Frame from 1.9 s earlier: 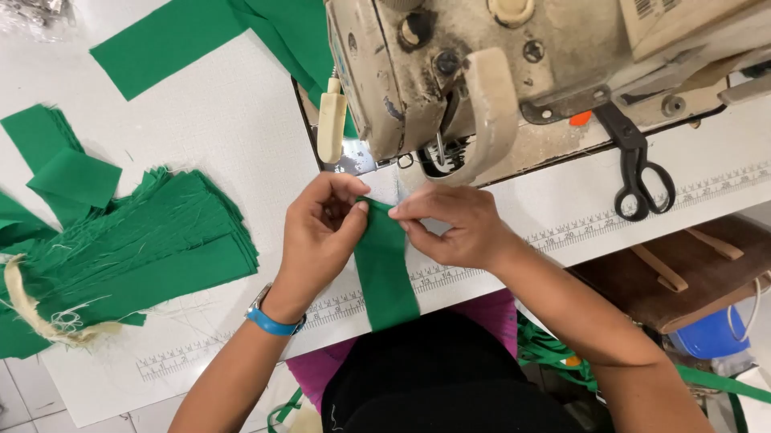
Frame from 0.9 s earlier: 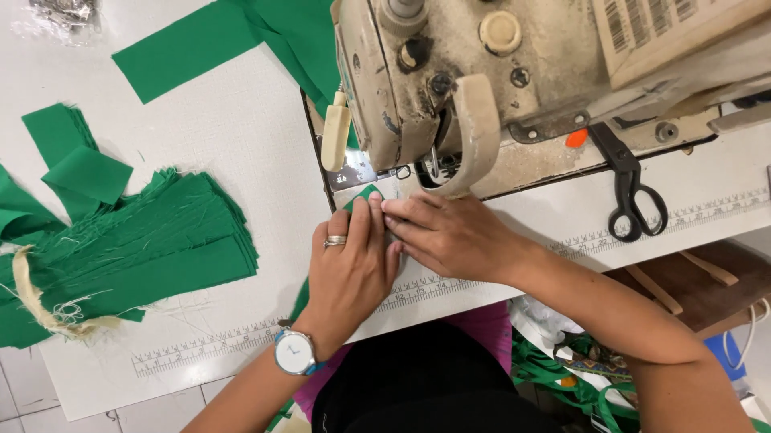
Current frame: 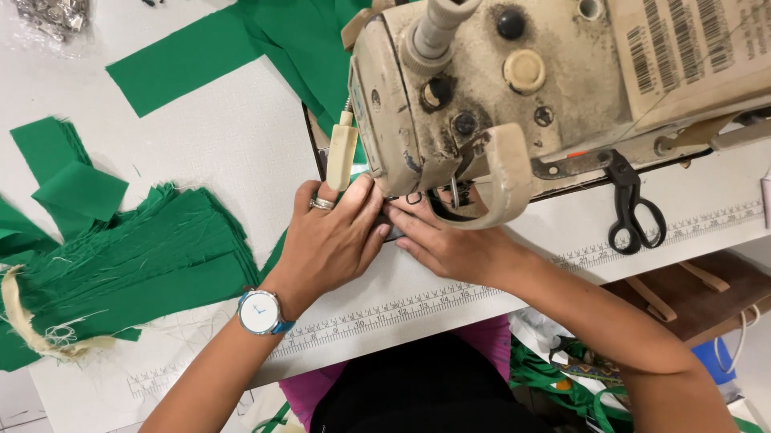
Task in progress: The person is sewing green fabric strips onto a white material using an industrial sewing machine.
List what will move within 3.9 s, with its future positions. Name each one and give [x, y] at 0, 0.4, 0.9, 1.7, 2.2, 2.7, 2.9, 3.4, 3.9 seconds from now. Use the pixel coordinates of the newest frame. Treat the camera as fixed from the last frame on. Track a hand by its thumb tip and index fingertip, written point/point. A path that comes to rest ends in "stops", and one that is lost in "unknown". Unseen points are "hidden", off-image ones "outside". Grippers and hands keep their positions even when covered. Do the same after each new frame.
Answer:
green fabric strip: [277, 253] [277, 255] [288, 232] [319, 189] [307, 163] [304, 294] [302, 173] [318, 136] [318, 136]
left hand: [386, 222]/[382, 185] [383, 227]/[380, 184] [381, 239]/[386, 208] [369, 228]/[379, 194] [357, 204]/[364, 174] [351, 183]/[325, 141] [352, 207]/[326, 190] [227, 283]/[208, 266] [257, 298]/[251, 302]
right hand: [399, 238]/[383, 208] [400, 237]/[384, 207] [398, 230]/[379, 199] [394, 228]/[377, 191] [398, 227]/[377, 189] [417, 218]/[406, 191] [420, 218]/[408, 196] [427, 231]/[418, 215] [424, 247]/[416, 235]

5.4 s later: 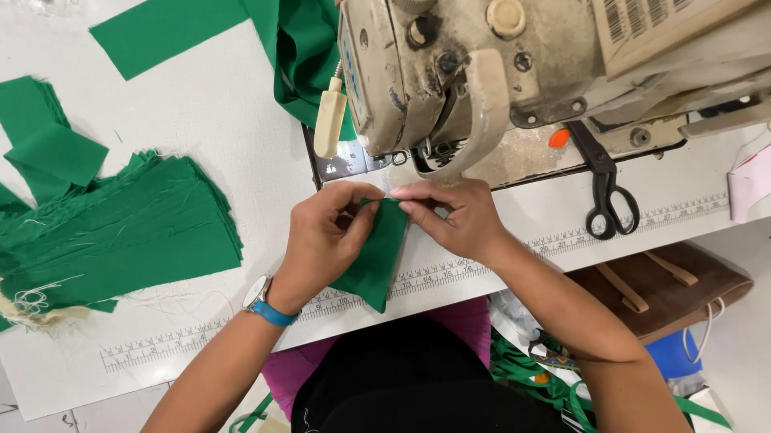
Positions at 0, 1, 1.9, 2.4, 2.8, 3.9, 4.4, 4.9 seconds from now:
green fabric strip: [376, 259] [373, 263] [355, 203] [344, 200] [344, 190] [325, 205] [299, 149] [304, 43]
left hand: [370, 203]/[381, 192] [366, 210]/[364, 191] [361, 220]/[367, 195] [364, 190]/[372, 157] [363, 189]/[371, 159] [352, 165]/[350, 142] [321, 153]/[310, 168] [216, 238]/[194, 217]
right hand: [403, 202]/[395, 191] [402, 219]/[387, 220] [381, 224]/[377, 222] [387, 206]/[371, 189] [389, 201]/[369, 179] [383, 206]/[370, 163] [402, 197]/[392, 166] [405, 198]/[397, 175]

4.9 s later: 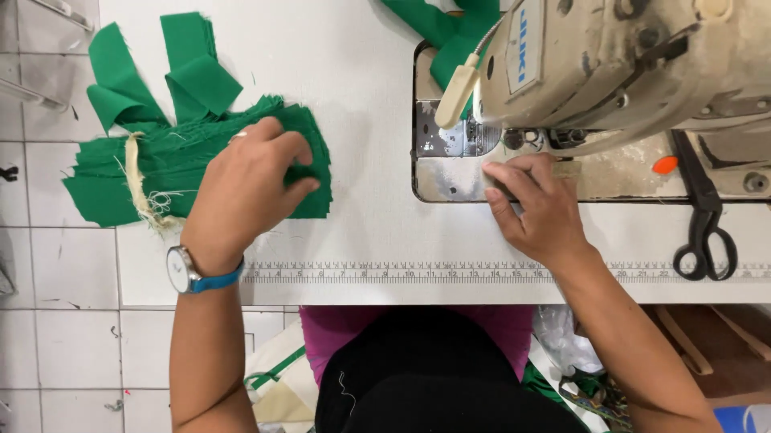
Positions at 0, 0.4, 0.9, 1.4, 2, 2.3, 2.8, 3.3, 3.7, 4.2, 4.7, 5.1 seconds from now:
green fabric strip: hidden [301, 177] [483, 262] [492, 238] [482, 232] [484, 230] [484, 231] [476, 233] [455, 244] [470, 173] [437, 143] [435, 143]
left hand: [312, 188]/[300, 164] [294, 176]/[299, 175] [469, 214]/[474, 205] [466, 189]/[481, 182] [466, 188]/[475, 174] [471, 185]/[478, 174] [460, 185]/[470, 181] [448, 177]/[455, 161] [444, 171]/[452, 167] [478, 210]/[466, 165] [450, 187]/[461, 151] [458, 188]/[468, 139]
right hand: [491, 189]/[488, 166] [488, 190]/[482, 173] [495, 222]/[490, 184] [498, 187]/[494, 176] [492, 192]/[493, 170] [495, 184]/[494, 170] [500, 188]/[492, 185] [485, 193]/[478, 187] [472, 195]/[467, 192] [480, 204]/[474, 193] [476, 192]/[464, 164] [478, 190]/[462, 158]

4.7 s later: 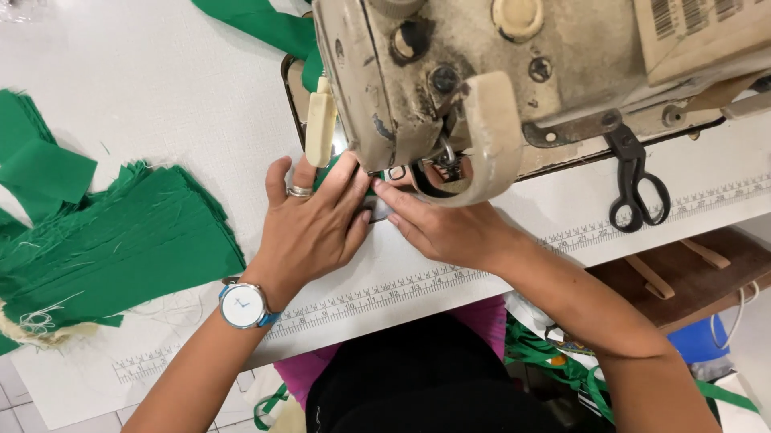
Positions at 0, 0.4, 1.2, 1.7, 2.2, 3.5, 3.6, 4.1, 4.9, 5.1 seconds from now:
green fabric strip: [323, 183] [321, 184] [320, 181] [322, 173] [305, 174] [312, 71] stops
green fabric strip: hidden hidden hidden hidden hidden hidden hidden [194, 246] [399, 261] [401, 258]
left hand: [366, 209]/[367, 167] [371, 212]/[367, 157] [371, 214]/[369, 160] [363, 213]/[366, 187] [356, 207]/[367, 176] [281, 171]/[271, 156] [212, 195]/[216, 193] [194, 241]/[193, 237] [379, 202]/[386, 193] [376, 211]/[387, 201]
right hand: [389, 214]/[369, 186] [393, 209]/[367, 178] [390, 211]/[364, 178] [387, 212]/[365, 177] [387, 204]/[366, 167] [403, 207]/[394, 175] [406, 204]/[396, 173] [402, 206]/[397, 183] [415, 211]/[410, 189] [411, 204]/[408, 195]

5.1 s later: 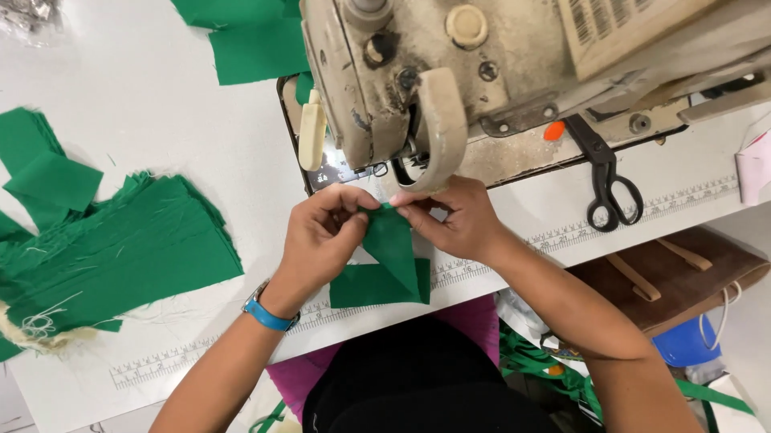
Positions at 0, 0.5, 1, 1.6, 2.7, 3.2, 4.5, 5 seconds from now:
green fabric strip: [392, 259] [381, 260] [386, 266] [360, 270] [354, 244] [347, 246] [337, 236] [319, 240]
left hand: [366, 215]/[377, 205] [365, 212]/[370, 201] [370, 217]/[374, 211] [347, 213]/[347, 191] [368, 228]/[363, 197] [368, 201]/[362, 167] [347, 208]/[357, 177] [330, 183]/[341, 151]
right hand: [400, 207]/[396, 199] [399, 205]/[394, 188] [402, 211]/[396, 209] [390, 219]/[376, 220] [372, 243]/[364, 231] [382, 216]/[364, 190] [383, 213]/[363, 181] [377, 217]/[358, 180]

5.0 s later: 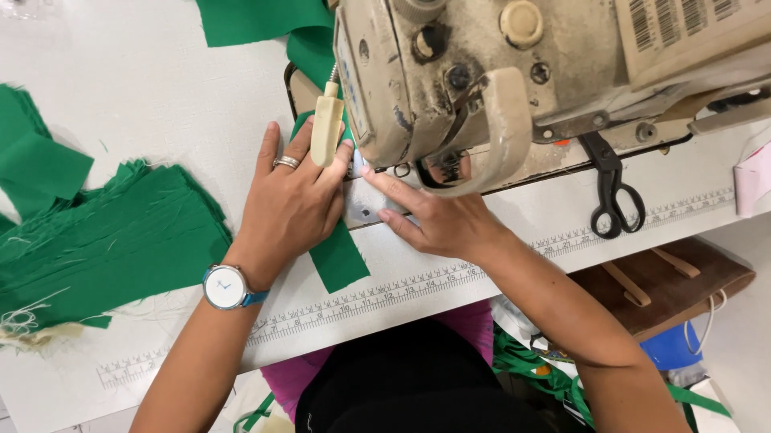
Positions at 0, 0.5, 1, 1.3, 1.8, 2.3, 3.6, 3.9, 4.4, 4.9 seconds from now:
green fabric strip: [331, 241] [290, 36] stops
green fabric strip: hidden hidden hidden [190, 241] [358, 312] [406, 265] [394, 267] [389, 267] [347, 290] [354, 241]
left hand: [335, 180]/[349, 146] [302, 168]/[295, 136] [195, 251]/[190, 237] [175, 251]/[186, 222] [360, 285]/[368, 270] [369, 209]/[376, 199] [366, 214]/[374, 211] [363, 208]/[372, 200] [353, 208]/[370, 185] [377, 225]/[364, 200]
right hand: [383, 217]/[364, 178] [391, 215]/[381, 174] [390, 217]/[378, 182] [392, 220]/[380, 186] [416, 288]/[383, 211] [412, 206]/[405, 196] [408, 208]/[400, 208] [406, 215]/[397, 209] [386, 219]/[380, 220] [382, 229]/[380, 227]

